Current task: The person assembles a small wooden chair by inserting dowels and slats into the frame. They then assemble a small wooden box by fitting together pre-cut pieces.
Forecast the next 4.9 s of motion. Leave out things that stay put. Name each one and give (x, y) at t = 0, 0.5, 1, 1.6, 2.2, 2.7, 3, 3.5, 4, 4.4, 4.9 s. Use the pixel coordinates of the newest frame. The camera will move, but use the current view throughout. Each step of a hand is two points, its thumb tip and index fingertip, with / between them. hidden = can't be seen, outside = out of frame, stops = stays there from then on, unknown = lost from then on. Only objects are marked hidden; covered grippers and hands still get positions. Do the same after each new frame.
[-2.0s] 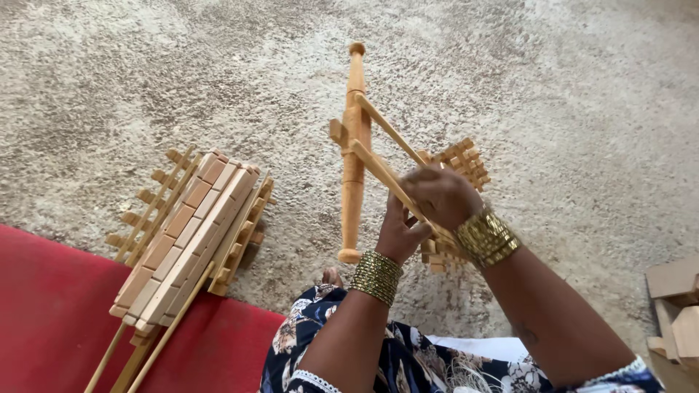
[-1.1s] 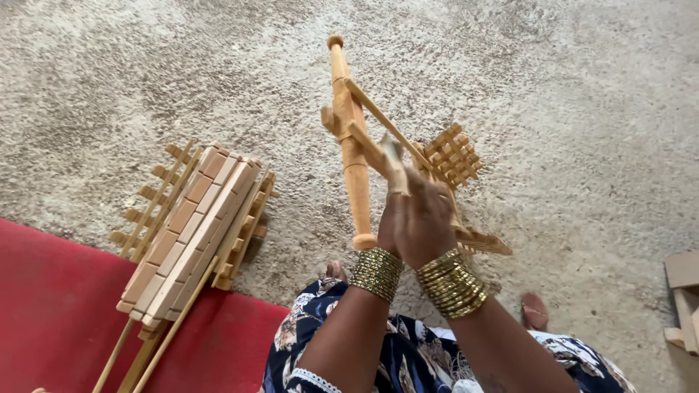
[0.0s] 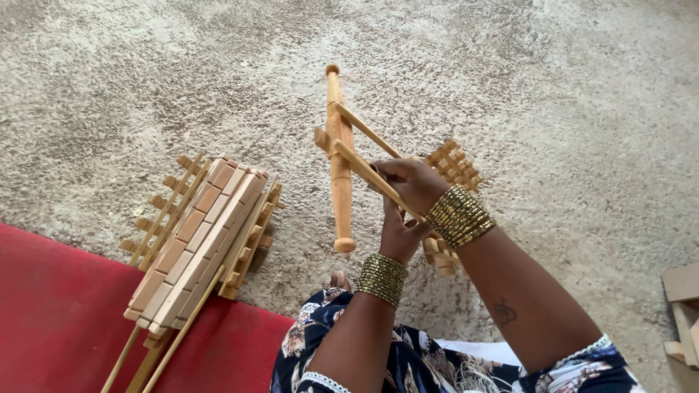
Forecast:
varnished wooden toy bullock cart: (380, 186) (387, 184) (398, 183) (407, 185) (407, 185) (396, 191) (400, 194) (394, 196) (390, 198) (387, 199) (412, 206)
small piece of sandpaper: (381, 172) (389, 177) (420, 141) (442, 198) (439, 183) (436, 169) (434, 160) (413, 174) (420, 171) (367, 147) (485, 194)
left hand: (435, 222)/(399, 179) (439, 218)/(406, 181) (450, 221)/(407, 177) (451, 223)/(411, 182) (442, 217)/(424, 182) (440, 207)/(435, 187) (454, 222)/(418, 185) (445, 226)/(410, 190) (441, 231)/(410, 195) (444, 239)/(429, 220) (445, 246)/(434, 196)
right hand: (375, 185)/(363, 167) (377, 177)/(372, 168) (422, 138)/(419, 145) (442, 199)/(439, 191) (424, 204)/(423, 213) (409, 223)/(407, 214) (458, 153)/(434, 159) (406, 173)/(410, 181) (414, 177)/(413, 184) (376, 142)/(373, 156) (455, 206)/(453, 199)

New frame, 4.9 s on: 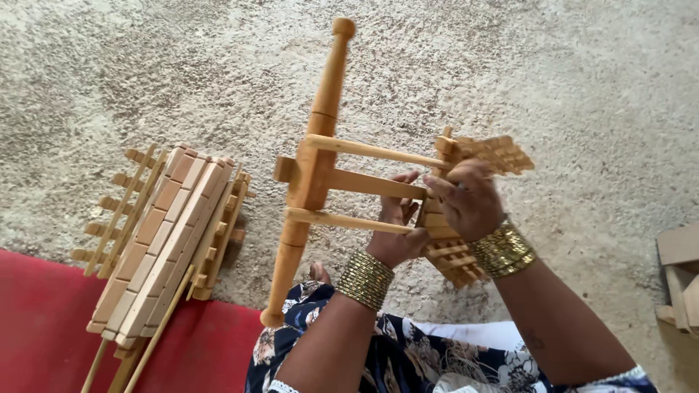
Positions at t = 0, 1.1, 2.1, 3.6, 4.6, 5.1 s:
varnished wooden toy bullock cart: (384, 188) (385, 193) (393, 198) (400, 199) (405, 199) (389, 191)
small piece of sandpaper: (463, 171) (530, 168) (543, 173) (530, 186) (525, 186) (528, 171)
left hand: (423, 230)/(408, 174) (411, 237)/(406, 183) (419, 241)/(415, 188) (413, 245)/(420, 185) (418, 243)/(426, 189) (402, 236)/(402, 177)
right hand: (431, 186)/(428, 179) (543, 174)/(534, 159) (560, 166)/(552, 160) (535, 192)/(526, 186) (545, 203)/(526, 191) (546, 172)/(538, 172)

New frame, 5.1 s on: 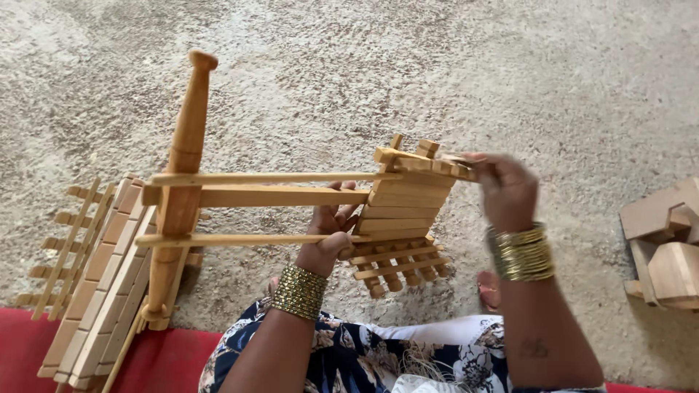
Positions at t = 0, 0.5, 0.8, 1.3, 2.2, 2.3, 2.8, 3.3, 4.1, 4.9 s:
small piece of sandpaper: (464, 162) (476, 155) (463, 167) (410, 175) (436, 177) (440, 181) (391, 212) (374, 243) (369, 252) (411, 242)
right hand: (481, 161)/(474, 161) (471, 160)/(470, 161) (464, 170)/(463, 170) (410, 178)/(412, 178) (436, 178)/(432, 176) (438, 179)/(434, 173) (396, 231)/(389, 221) (387, 249)/(378, 245) (384, 258)/(368, 251) (416, 251)/(404, 239)

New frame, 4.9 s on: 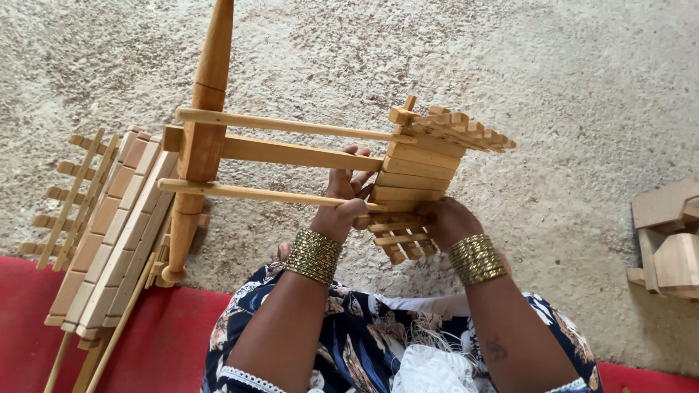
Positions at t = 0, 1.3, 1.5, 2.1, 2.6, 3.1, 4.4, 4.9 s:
varnished wooden toy bullock cart: (339, 159) (334, 185) (335, 186) (325, 178) (339, 180) (337, 180) (330, 189) (323, 188)
small piece of sandpaper: (424, 214) (456, 185) (476, 169) (462, 148) (453, 161) (453, 164) (446, 186) (459, 145)
left hand: (359, 208)/(353, 145) (395, 210)/(369, 182) (390, 206)/(364, 188) (339, 168)/(347, 168) (327, 171)/(338, 182) (321, 171)/(335, 181) (300, 169)/(318, 185) (281, 168)/(297, 183)
right hand: (429, 223)/(417, 211) (464, 189)/(451, 177) (482, 176)/(477, 162) (465, 158)/(462, 150) (463, 166)/(452, 153) (460, 165)/(447, 155) (452, 189)/(448, 187) (464, 156)/(461, 156)

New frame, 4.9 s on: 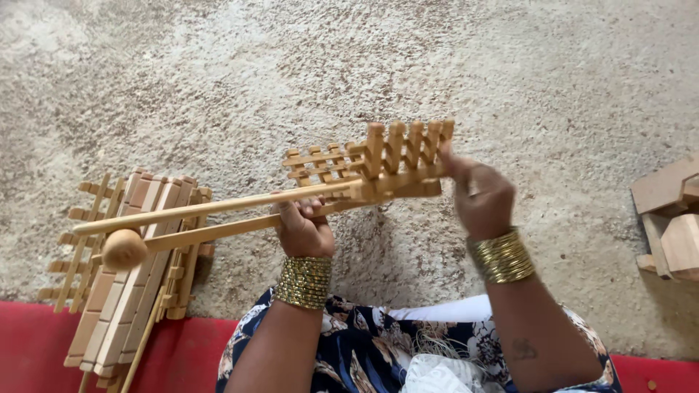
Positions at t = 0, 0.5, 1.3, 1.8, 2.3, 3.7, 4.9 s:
varnished wooden toy bullock cart: (319, 207) (355, 211) (331, 220) (326, 222) (308, 220) (299, 211) (301, 208)
small piece of sandpaper: (446, 152) (460, 151) (442, 151) (446, 147) (396, 174) (358, 229) (425, 157)
left hand: (277, 193)/(294, 206) (391, 216)/(386, 195) (373, 207)/(372, 201) (371, 208)/(366, 194) (353, 198)/(351, 184) (330, 183)/(336, 172) (290, 190)/(299, 191)
right hand: (452, 163)/(448, 163) (454, 171)/(446, 171) (424, 176)/(418, 175) (436, 171)/(427, 166) (394, 191)/(385, 194) (363, 236)/(352, 229) (429, 175)/(420, 165)

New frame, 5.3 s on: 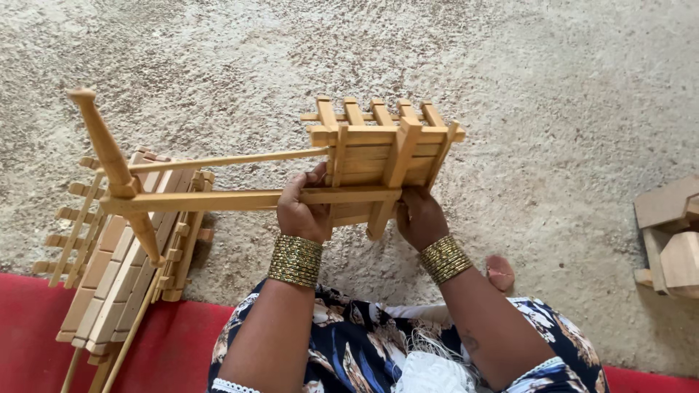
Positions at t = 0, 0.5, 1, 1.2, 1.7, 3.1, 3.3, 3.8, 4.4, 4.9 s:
varnished wooden toy bullock cart: (309, 195) (313, 196) (308, 195) (315, 196) (316, 195) (308, 193) (318, 195) (314, 197) (328, 197) (324, 198)
small piece of sandpaper: (438, 156) (443, 157) (428, 201) (460, 152) hidden (405, 186) (427, 166) (421, 179) (406, 190) (391, 195)
left hand: (299, 176)/(309, 178) (302, 175)/(313, 177) (298, 174)/(308, 175) (306, 175)/(315, 175) (307, 175)/(318, 173) (336, 170)/(358, 165) (356, 179)/(374, 175) (351, 178)/(366, 172) (381, 198)/(384, 173) (376, 190)/(378, 167)
right hand: (402, 201)/(400, 194) (451, 166)/(443, 159) (425, 208)/(417, 210) (464, 162)/(462, 154) (404, 204)/(403, 201) (412, 190)/(405, 193) (433, 178)/(432, 178) (419, 189)/(418, 189) (407, 197)/(398, 187) (409, 196)/(396, 187)

